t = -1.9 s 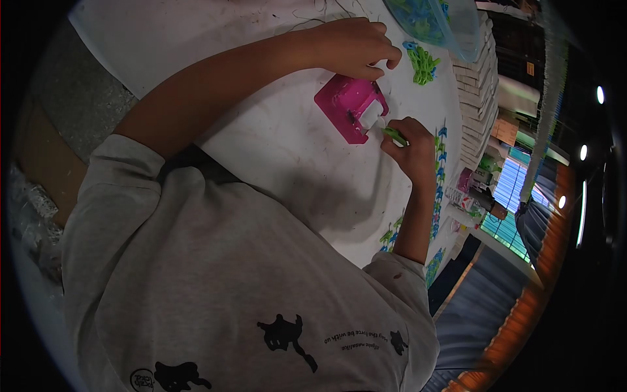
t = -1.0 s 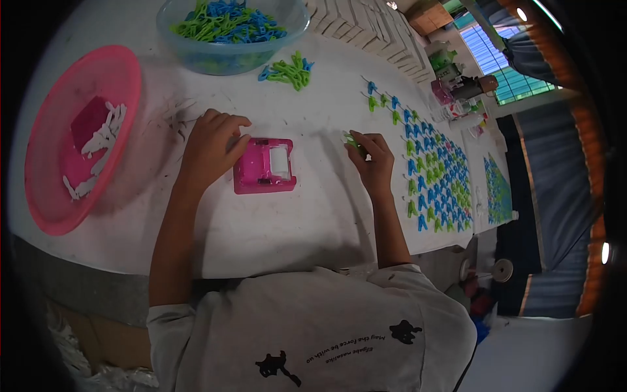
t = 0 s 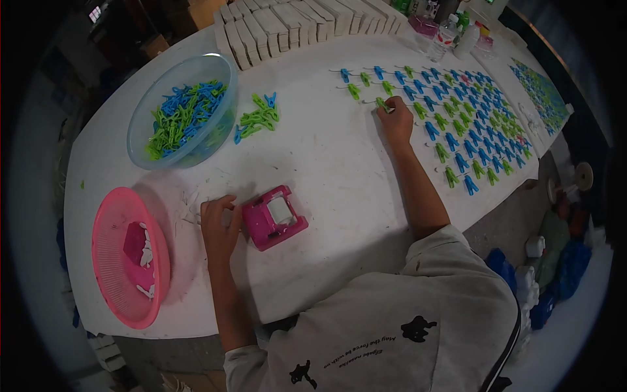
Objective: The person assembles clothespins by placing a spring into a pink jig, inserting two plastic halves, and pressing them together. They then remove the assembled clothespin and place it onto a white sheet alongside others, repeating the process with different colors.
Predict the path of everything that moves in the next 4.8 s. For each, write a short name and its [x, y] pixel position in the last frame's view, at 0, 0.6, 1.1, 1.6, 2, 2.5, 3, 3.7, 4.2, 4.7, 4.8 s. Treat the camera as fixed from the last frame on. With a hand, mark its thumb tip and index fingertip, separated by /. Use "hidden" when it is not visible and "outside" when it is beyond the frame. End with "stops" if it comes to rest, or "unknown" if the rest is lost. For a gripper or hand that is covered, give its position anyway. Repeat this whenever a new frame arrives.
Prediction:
green clothespin: [382, 104] [382, 105] [381, 104] [377, 100] [376, 96] stops
right hand: [379, 109]/[388, 105] [378, 110]/[388, 105] [381, 112]/[387, 114] [379, 108]/[385, 110] [378, 105]/[383, 106] [377, 101]/[382, 103] [353, 103]/[359, 104] [354, 99]/[358, 101] [353, 101]/[359, 101] [376, 107]/[384, 108] [375, 104]/[383, 105]

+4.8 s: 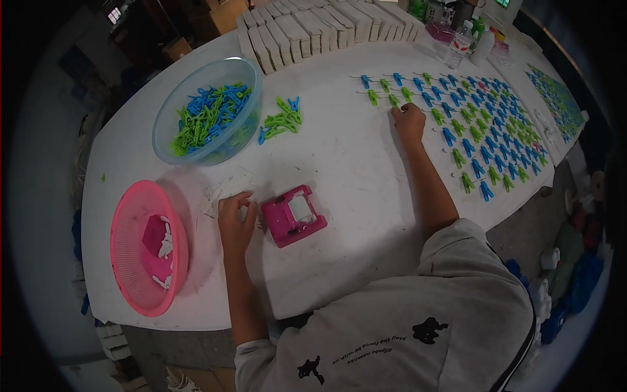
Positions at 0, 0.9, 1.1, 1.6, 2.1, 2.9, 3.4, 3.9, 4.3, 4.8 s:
white petal-shaped strip: hidden hidden hidden hidden [296, 166] [287, 203] [280, 205] [279, 207] [287, 207] [291, 204]
left hand: [254, 205]/[249, 194] [224, 208]/[220, 209] [228, 208]/[221, 200] [237, 208]/[231, 198] [239, 203]/[236, 199] [278, 211]/[278, 204] [274, 210]/[271, 199] [272, 211]/[269, 203] [276, 219]/[276, 213] [283, 216]/[281, 214]
right hand: [394, 110]/[402, 111] [393, 113]/[401, 113] [394, 118]/[402, 115] [351, 131]/[351, 127] [304, 166]/[301, 161] [300, 203]/[292, 199] [292, 210]/[288, 202] [295, 209]/[289, 202] [306, 207]/[293, 204] [313, 203]/[300, 202]

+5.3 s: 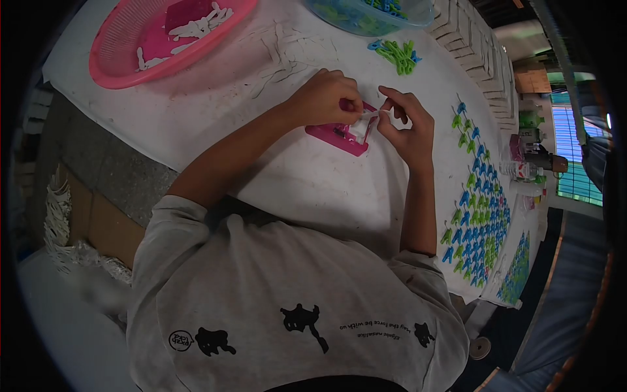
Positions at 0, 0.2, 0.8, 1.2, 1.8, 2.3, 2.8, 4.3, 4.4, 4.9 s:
green clothespin: hidden hidden hidden [412, 67] [399, 127] [383, 129] stops
white petal-shaped strip: [373, 114] [368, 108] [367, 99] [354, 84] [365, 114] [371, 113] [370, 119] stops
left hand: [355, 117]/[352, 113] [355, 116]/[351, 111] [361, 103]/[358, 92] [354, 80]/[350, 76] [361, 104]/[364, 93] [361, 115]/[365, 106] [360, 119]/[365, 110] stops
right hand: [383, 116]/[379, 91] [371, 109]/[370, 83] [379, 95]/[387, 65] [407, 65]/[423, 62] [407, 141]/[409, 128] [391, 143]/[395, 127] [389, 146]/[393, 127] stops

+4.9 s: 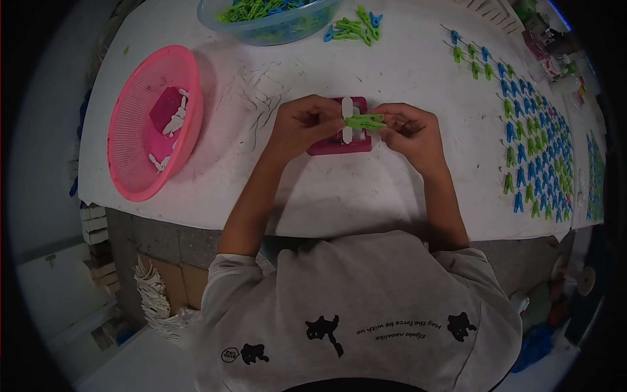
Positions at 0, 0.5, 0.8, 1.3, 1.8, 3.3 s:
green clothespin: [364, 122] [366, 123] [358, 111] [354, 103] [350, 108] [378, 115]
white petal-shaped strip: [347, 119] [347, 121] [341, 116] [331, 105] [336, 113] [368, 124]
left hand: [340, 123]/[340, 112] [339, 126]/[340, 115] [333, 120]/[332, 111] [327, 114]/[324, 107] [308, 101]/[306, 100] [303, 101]/[301, 98]
right hand: [382, 134]/[372, 112] [357, 132]/[357, 117] [353, 121]/[351, 108] [345, 111]/[345, 98] [345, 116]/[340, 104] [377, 123]/[370, 112]

